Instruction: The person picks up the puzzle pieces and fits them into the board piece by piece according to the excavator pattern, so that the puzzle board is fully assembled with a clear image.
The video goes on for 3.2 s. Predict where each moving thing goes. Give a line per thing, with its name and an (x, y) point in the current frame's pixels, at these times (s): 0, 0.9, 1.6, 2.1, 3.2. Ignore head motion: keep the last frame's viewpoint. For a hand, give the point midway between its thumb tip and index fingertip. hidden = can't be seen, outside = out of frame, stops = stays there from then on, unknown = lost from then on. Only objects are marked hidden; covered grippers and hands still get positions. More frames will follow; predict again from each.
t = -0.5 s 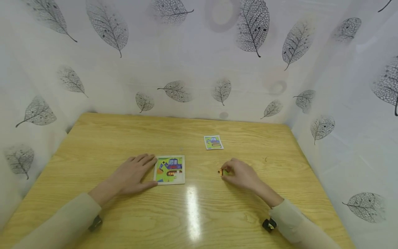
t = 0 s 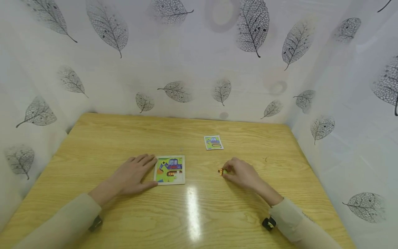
small green and orange puzzle piece: (221, 172) (221, 175) (221, 176) (215, 176) (179, 175)
right hand: (223, 174) (223, 178) (221, 177) (216, 173) (179, 173)

